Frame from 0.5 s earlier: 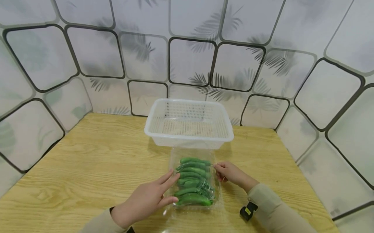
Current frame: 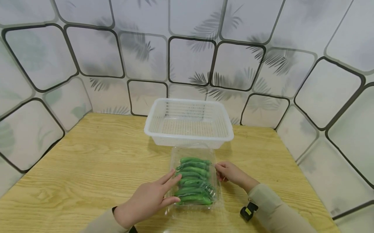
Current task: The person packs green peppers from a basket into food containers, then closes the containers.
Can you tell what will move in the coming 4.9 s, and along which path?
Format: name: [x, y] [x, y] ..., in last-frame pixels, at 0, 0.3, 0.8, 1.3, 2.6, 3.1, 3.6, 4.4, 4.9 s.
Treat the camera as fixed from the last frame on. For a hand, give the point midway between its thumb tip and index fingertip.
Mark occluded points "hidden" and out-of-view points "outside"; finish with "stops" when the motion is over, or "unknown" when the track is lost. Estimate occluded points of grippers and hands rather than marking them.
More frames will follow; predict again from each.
clear plastic container of green peppers: [194, 178] [194, 178] [194, 178] [194, 178] [184, 175] [182, 173] [183, 172] stops
left hand: [181, 187] [182, 188] [182, 190] [181, 190] [155, 174] [159, 197] [156, 192] stops
right hand: [217, 170] [216, 171] [215, 172] [214, 161] [217, 169] [215, 172] [215, 175] stops

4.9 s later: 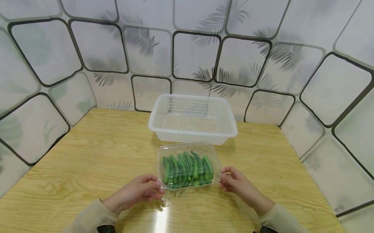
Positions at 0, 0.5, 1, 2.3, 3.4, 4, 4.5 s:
clear plastic container of green peppers: [189, 166] [190, 165] [190, 164] [190, 161] stops
left hand: [161, 185] [161, 180] [163, 180] [163, 177] stops
right hand: [220, 174] [220, 175] [221, 175] [214, 179] stops

